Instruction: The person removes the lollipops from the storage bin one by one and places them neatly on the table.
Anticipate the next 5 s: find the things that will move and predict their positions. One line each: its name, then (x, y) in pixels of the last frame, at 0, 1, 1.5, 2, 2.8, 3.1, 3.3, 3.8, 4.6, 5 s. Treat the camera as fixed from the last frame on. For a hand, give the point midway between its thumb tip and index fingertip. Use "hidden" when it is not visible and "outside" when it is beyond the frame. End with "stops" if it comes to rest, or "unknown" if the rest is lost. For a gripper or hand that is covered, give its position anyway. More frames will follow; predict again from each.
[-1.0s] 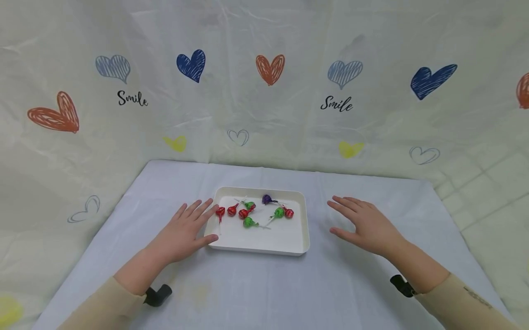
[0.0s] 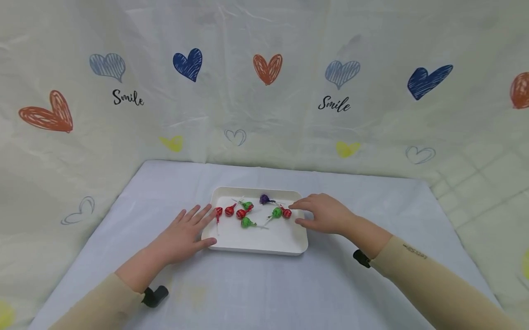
red lollipop: (287, 214) (286, 213) (282, 222) (279, 226) (279, 226) (277, 225) (275, 222) (276, 222) (278, 226) (280, 224)
right hand: (301, 216) (292, 216) (289, 226) (286, 229) stops

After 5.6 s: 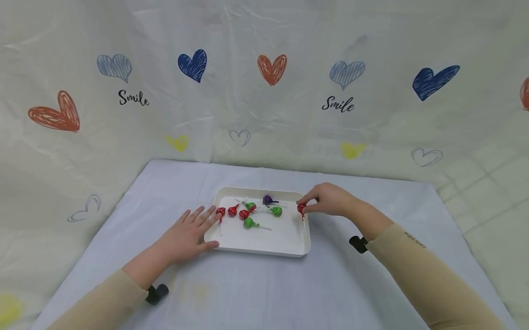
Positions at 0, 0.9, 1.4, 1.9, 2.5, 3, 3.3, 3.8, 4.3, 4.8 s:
red lollipop: (301, 209) (319, 223) (316, 226) stops
right hand: (308, 210) (326, 225) (322, 229) (322, 222) (313, 212) (295, 208) (286, 211) (282, 213) (283, 217) (285, 220)

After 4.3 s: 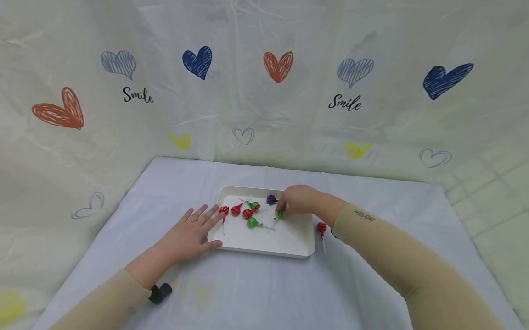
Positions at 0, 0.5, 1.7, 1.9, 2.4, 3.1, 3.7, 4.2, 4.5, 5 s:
green lollipop: (280, 214) (283, 220) (284, 222) (284, 223) (286, 214) (316, 208) (337, 216) (333, 228) stops
right hand: (287, 217) (289, 220) (290, 225) (289, 225) (290, 215) (322, 209) (343, 218) (339, 230) (338, 230) (339, 217)

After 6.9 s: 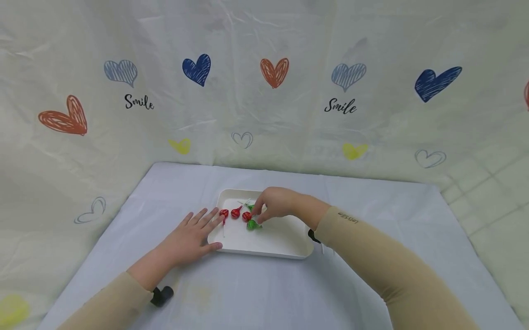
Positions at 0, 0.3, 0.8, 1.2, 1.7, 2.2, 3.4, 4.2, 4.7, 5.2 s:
green lollipop: (252, 225) (251, 224) (253, 226) (256, 227) (259, 227) (262, 223) (305, 207) (343, 224) (340, 230) (339, 230)
right hand: (262, 221) (259, 226) (259, 229) (263, 229) (265, 231) (268, 228) (311, 210) (349, 226) (346, 233) (346, 232)

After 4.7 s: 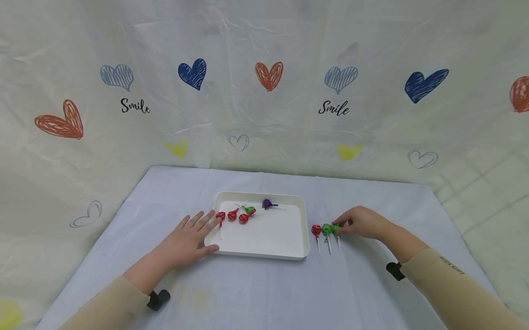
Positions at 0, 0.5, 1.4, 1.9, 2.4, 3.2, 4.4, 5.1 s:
red lollipop: (244, 218) (244, 218) (244, 218) (244, 218) (244, 218) (244, 218) (244, 219) (260, 226)
right hand: (342, 232) (342, 231) (344, 224) (337, 217) (315, 210) (270, 211) (248, 224) (265, 228)

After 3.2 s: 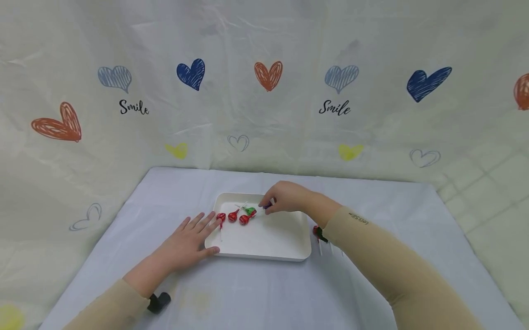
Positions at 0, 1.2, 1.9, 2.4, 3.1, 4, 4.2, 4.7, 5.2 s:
red lollipop: (244, 219) (244, 220) (260, 228) (273, 227) (273, 227) (275, 219) (279, 215) (303, 212) (347, 223)
right hand: (270, 212) (249, 225) (266, 230) (278, 228) (278, 229) (280, 222) (284, 218) (310, 215) (353, 226)

